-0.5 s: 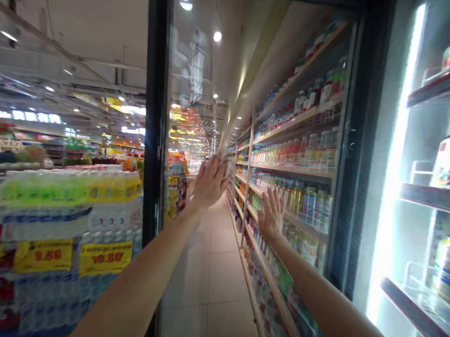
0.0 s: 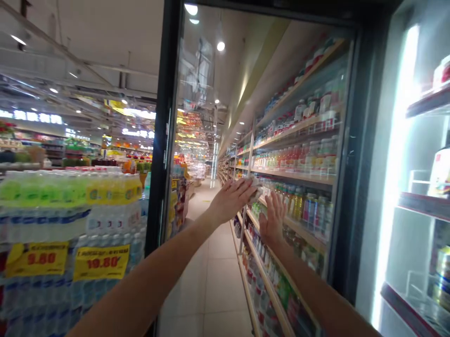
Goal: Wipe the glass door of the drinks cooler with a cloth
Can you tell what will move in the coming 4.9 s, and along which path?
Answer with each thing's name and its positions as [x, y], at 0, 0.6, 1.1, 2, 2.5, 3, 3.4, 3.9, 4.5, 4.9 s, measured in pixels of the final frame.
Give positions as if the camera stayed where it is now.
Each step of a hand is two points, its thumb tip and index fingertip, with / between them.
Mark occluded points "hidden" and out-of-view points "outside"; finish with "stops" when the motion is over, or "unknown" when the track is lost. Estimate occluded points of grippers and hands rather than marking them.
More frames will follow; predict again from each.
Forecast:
white cleaning cloth: [253, 190] [259, 182] [242, 178] [316, 195] [302, 202] [278, 217] [252, 230] [276, 229] [247, 238] [274, 207]
left hand: [247, 201]/[257, 189] [224, 196]/[223, 176] [223, 196]/[221, 176] [223, 199]/[220, 182] [215, 214]/[215, 198] [212, 219]/[212, 202] [211, 222]/[210, 205] [209, 235]/[206, 218] stops
right hand: [261, 211]/[266, 195] [260, 182]/[259, 167] [239, 185]/[236, 170] [311, 191]/[319, 178] [295, 206]/[299, 191] [273, 223]/[270, 211] [249, 242]/[244, 228] [269, 235]/[271, 219] [247, 248]/[240, 236] [270, 213]/[268, 199]

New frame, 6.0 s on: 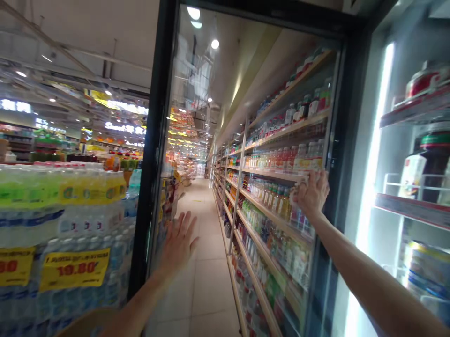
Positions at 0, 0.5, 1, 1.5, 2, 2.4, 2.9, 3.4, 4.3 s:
white cleaning cloth: [304, 188] [305, 170] [259, 155] [241, 160] [238, 164] [226, 162] [240, 170] [203, 148] [189, 158]
left hand: [196, 234]/[196, 217] [202, 210]/[197, 192] [200, 211]/[196, 193] [200, 212]/[196, 193] [199, 212]/[196, 193] [198, 212]/[195, 194] [251, 176]/[245, 156] [217, 154]/[213, 136] [202, 164]/[199, 147]
right hand: [300, 183]/[308, 170] [301, 165]/[310, 154] [252, 162]/[254, 146] [238, 169]/[234, 154] [238, 175]/[233, 161] [223, 171]/[219, 154] [238, 185]/[240, 162] [257, 178]/[262, 161] [260, 177]/[261, 163]

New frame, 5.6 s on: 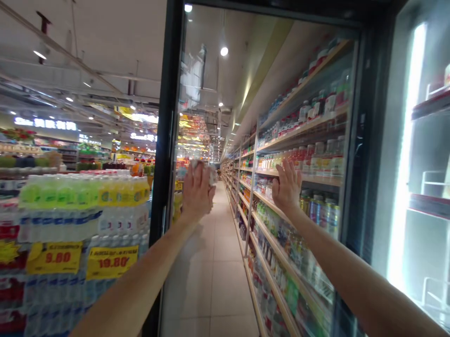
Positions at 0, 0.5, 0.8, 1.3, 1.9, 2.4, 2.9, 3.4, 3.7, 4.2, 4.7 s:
white cleaning cloth: [203, 177] [195, 176] [249, 213] [235, 193] [254, 192] [253, 189] [231, 180] [206, 164] [233, 181] [247, 190] [224, 187]
left hand: [215, 186]/[210, 167] [208, 184]/[199, 166] [249, 232]/[257, 216] [239, 211]/[244, 195] [257, 210]/[263, 193] [255, 205]/[261, 189] [239, 193]/[239, 174] [221, 172]/[211, 153] [238, 193]/[240, 176] [252, 206]/[255, 188] [233, 200]/[231, 182]

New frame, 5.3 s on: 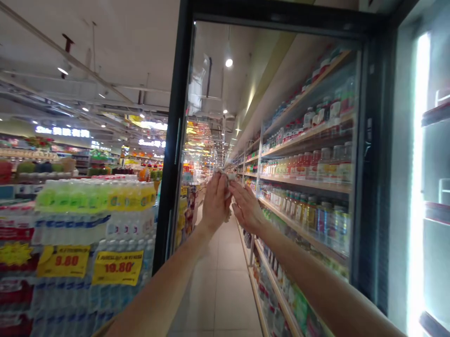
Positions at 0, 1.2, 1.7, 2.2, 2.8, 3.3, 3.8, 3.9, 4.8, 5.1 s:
white cleaning cloth: [225, 189] [246, 191] [303, 183] [289, 166] [292, 161] [294, 157] [297, 157] [270, 164] [264, 194] [329, 181]
left hand: [230, 196]/[224, 176] [212, 199]/[208, 181] [213, 198]/[210, 181] [212, 198]/[210, 181] [211, 198]/[209, 181] [211, 198]/[209, 181] [212, 198]/[209, 182] [212, 198]/[209, 181] [224, 204]/[222, 186] [224, 204]/[222, 186]
right hand: [237, 206]/[230, 188] [249, 202]/[241, 189] [291, 191]/[300, 175] [281, 174]/[285, 160] [283, 172]/[288, 156] [287, 166]/[293, 151] [289, 168]/[294, 151] [267, 176]/[266, 159] [265, 209]/[259, 196] [315, 187]/[326, 170]

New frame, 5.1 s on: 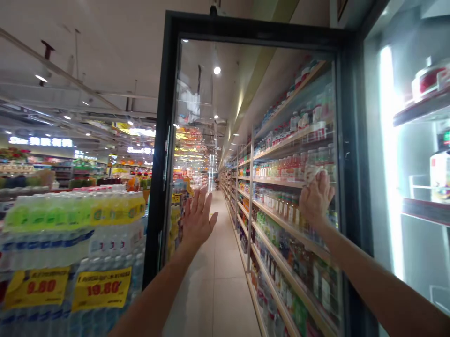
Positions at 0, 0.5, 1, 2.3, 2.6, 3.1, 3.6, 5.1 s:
white cleaning cloth: [314, 183] [286, 183] [275, 185] [260, 224] [286, 189] [278, 193] [262, 195] [266, 197]
left hand: [214, 212]/[211, 194] [215, 212]/[211, 194] [215, 212]/[211, 195] [221, 225]/[216, 205] stops
right hand: [302, 188]/[310, 172] [280, 194]/[282, 178] [272, 199]/[271, 183] [262, 240]/[254, 229] [281, 202]/[282, 187] [273, 207]/[272, 191] [258, 210]/[255, 196] [262, 211]/[257, 197]

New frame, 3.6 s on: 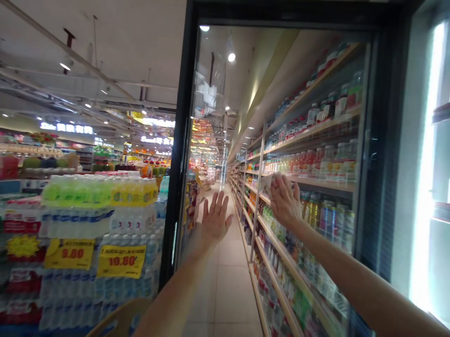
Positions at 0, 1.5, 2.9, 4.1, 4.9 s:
white cleaning cloth: [276, 187] [280, 190] [267, 207] [227, 184] [237, 186]
left hand: [231, 213]/[228, 197] [231, 213]/[229, 196] [230, 212]/[229, 196] [233, 190]/[231, 175] [244, 192]/[246, 176]
right hand: [271, 202]/[268, 188] [275, 203]/[271, 189] [271, 219]/[264, 207] [285, 210]/[281, 196] [285, 209]/[286, 193]

